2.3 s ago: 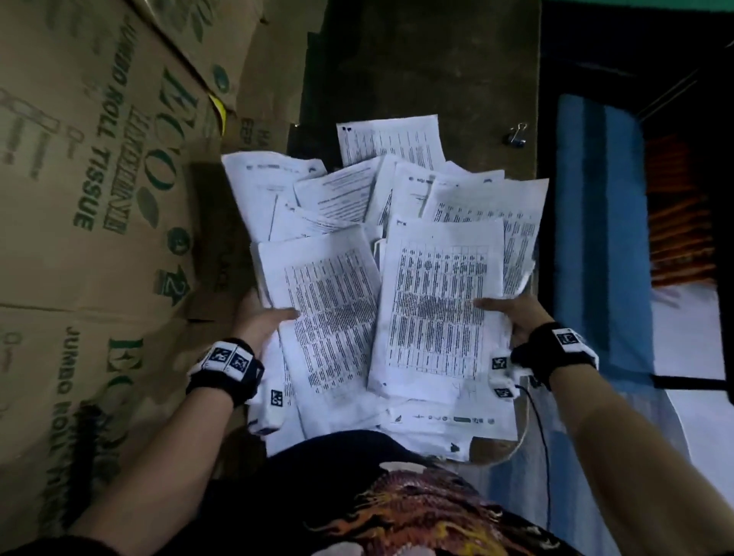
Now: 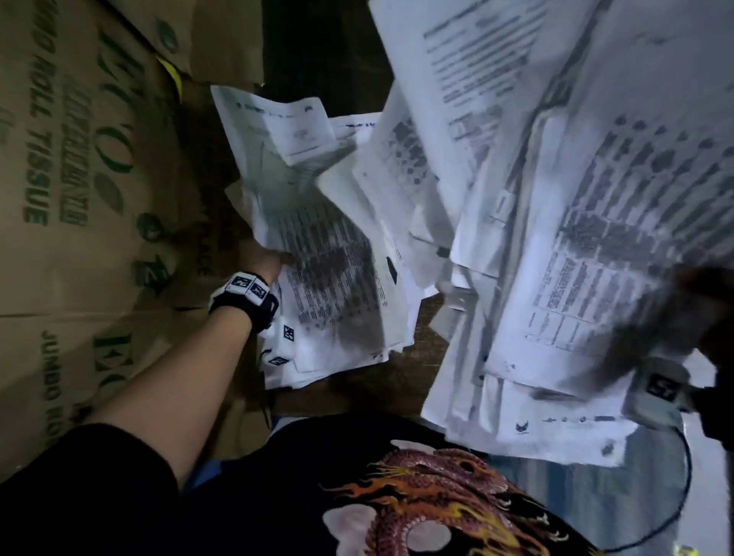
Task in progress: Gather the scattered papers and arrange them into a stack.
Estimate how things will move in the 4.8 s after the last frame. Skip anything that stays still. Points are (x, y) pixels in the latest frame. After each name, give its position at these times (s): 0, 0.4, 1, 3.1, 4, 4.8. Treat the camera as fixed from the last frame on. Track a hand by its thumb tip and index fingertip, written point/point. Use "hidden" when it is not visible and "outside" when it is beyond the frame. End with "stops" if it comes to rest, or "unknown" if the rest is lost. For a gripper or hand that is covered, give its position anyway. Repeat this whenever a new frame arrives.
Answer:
pile of white printed papers: hidden hidden (379, 264) (376, 240) (367, 254) (374, 249)

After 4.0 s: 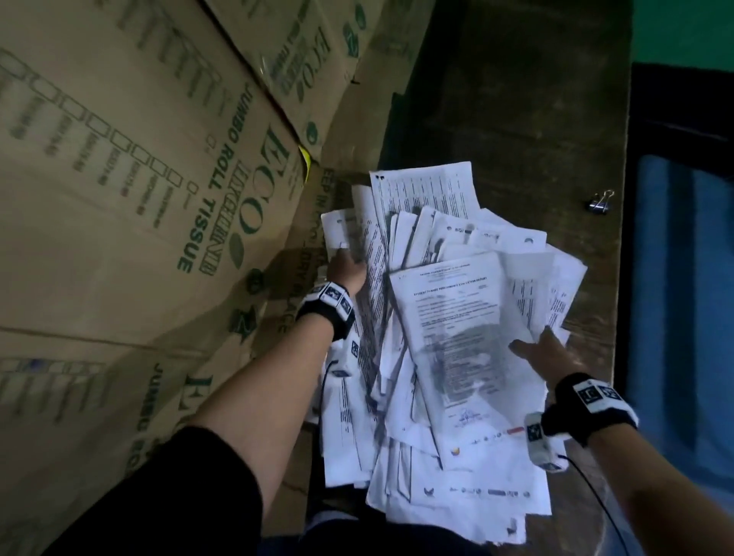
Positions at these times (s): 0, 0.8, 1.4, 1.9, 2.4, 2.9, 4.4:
pile of white printed papers: (442, 350) (449, 346) (451, 352) (454, 362) (456, 350) stops
left hand: (365, 262)/(358, 262) (399, 283)/(375, 264) (382, 288)/(378, 275) (450, 328)/(432, 303) (475, 351)/(462, 321) (497, 333)/(479, 321) (372, 330)/(337, 321)
right hand: (508, 343)/(527, 329) (523, 348)/(530, 334) (513, 349)/(553, 332) (451, 299)/(457, 295) (495, 342)/(482, 329) (535, 318)/(577, 288) (388, 374)/(388, 328)

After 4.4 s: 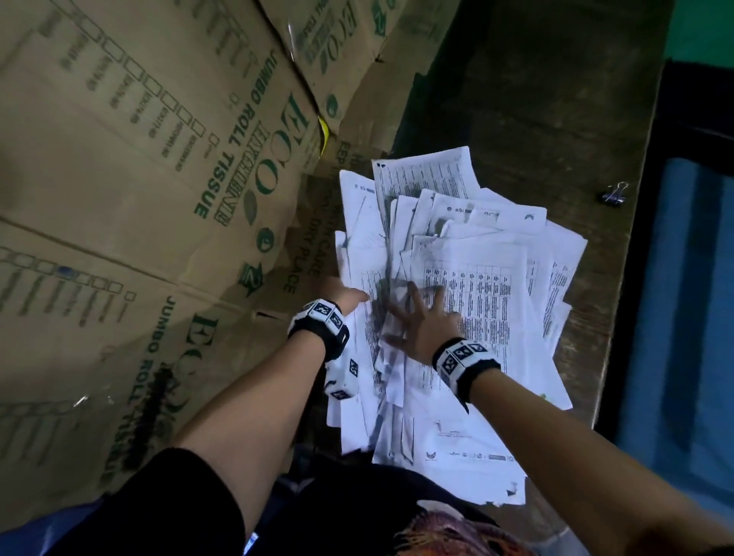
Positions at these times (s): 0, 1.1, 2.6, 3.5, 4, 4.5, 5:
pile of white printed papers: (447, 321) (412, 285) (474, 312) (460, 317) (525, 269) (506, 289) (508, 288)
left hand: (371, 295)/(339, 286) (289, 233)/(235, 262) (437, 264)/(447, 256) (424, 305)/(414, 284) (476, 211)/(473, 197) (479, 222)/(462, 221) (471, 255)/(459, 222)
right hand: (382, 337)/(387, 295) (450, 254)/(419, 263) (557, 292)/(559, 263) (490, 313)/(504, 305) (613, 240)/(629, 230) (578, 237)/(590, 220) (576, 265)/(590, 249)

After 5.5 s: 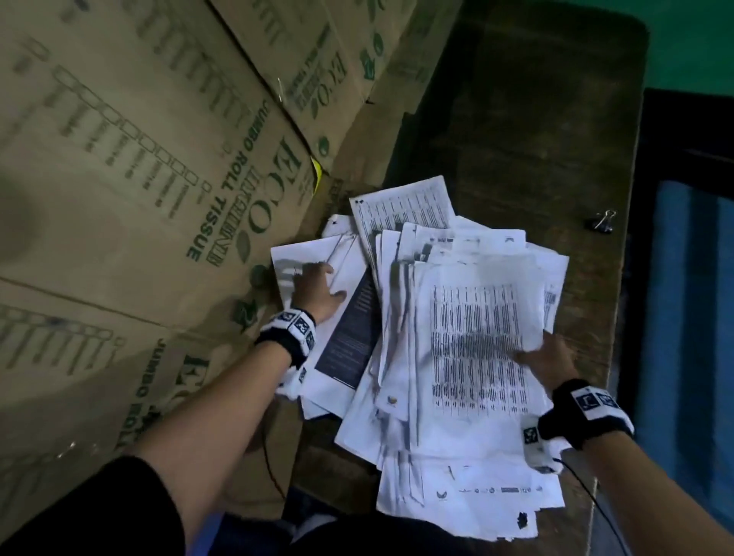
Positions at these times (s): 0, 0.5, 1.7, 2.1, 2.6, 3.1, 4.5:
pile of white printed papers: (453, 350) (440, 347) (420, 359) (417, 348) (465, 372) (446, 358) (456, 361)
left hand: (346, 293)/(331, 274) (352, 269)/(323, 220) (262, 263)/(235, 232) (317, 283)/(323, 236) (415, 352)/(408, 316) (336, 273)/(343, 269) (426, 288)/(439, 280)
right hand: (510, 356)/(520, 342) (488, 345)/(541, 306) (420, 354)/(377, 336) (466, 293)/(453, 257) (521, 369)/(520, 350) (530, 350)/(540, 349) (498, 356)/(533, 339)

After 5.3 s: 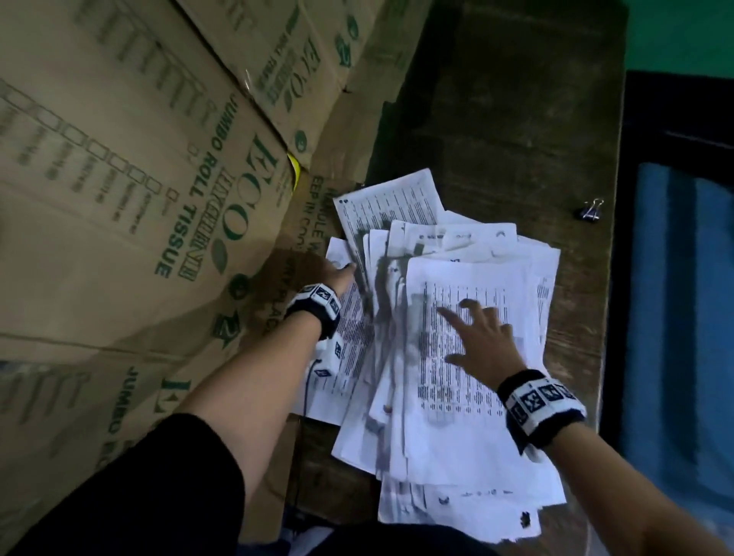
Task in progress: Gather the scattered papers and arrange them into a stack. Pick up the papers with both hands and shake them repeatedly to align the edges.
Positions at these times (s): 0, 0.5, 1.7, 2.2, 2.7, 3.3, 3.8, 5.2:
pile of white printed papers: (447, 355) (442, 337) (439, 359) (451, 374) (458, 321) (458, 371) (452, 377) (554, 254)
left hand: (355, 261)/(333, 261) (364, 245)/(348, 245) (341, 269)/(307, 250) (245, 245)/(230, 229) (389, 318)/(395, 279) (417, 337)/(370, 313) (422, 358)/(371, 337) (463, 316)/(452, 272)
right hand: (446, 358)/(441, 304) (425, 337)/(369, 327) (403, 356)/(380, 350) (428, 347)/(374, 325) (492, 301)/(482, 282) (523, 346)/(560, 348) (501, 376)/(522, 376) (581, 336)/(600, 295)

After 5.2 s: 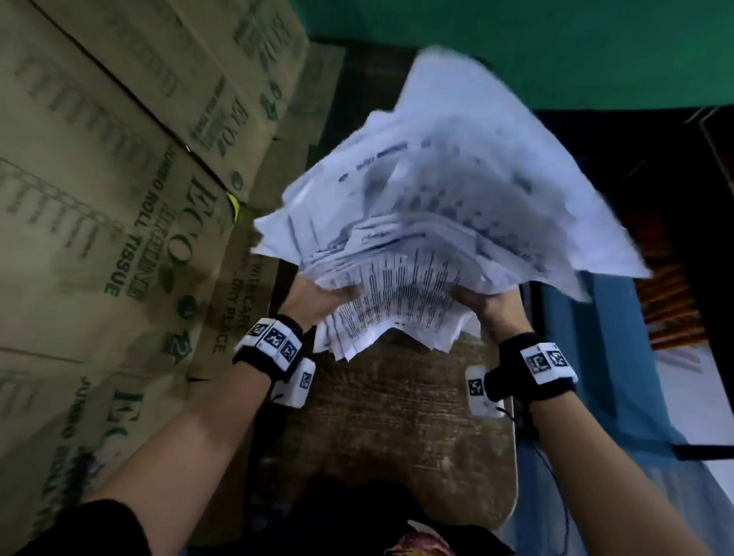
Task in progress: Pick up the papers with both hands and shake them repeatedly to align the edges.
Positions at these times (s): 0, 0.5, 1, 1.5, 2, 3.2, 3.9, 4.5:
pile of white printed papers: (419, 229) (410, 227) (418, 197) (401, 207) (390, 240) (391, 242) (365, 250) (382, 257)
left hand: (365, 286)/(354, 256) (352, 280)/(338, 243) (360, 250)/(334, 225) (350, 243)/(341, 225) (348, 248)/(332, 236) (348, 259)/(334, 229) (340, 259)/(337, 215) (340, 248)/(329, 218)
right hand: (445, 285)/(456, 255) (463, 278)/(472, 250) (443, 258)/(458, 227) (433, 260)/(440, 251) (429, 269)/(441, 251) (426, 277)/(439, 239) (362, 234)/(363, 147) (452, 268)/(465, 177)

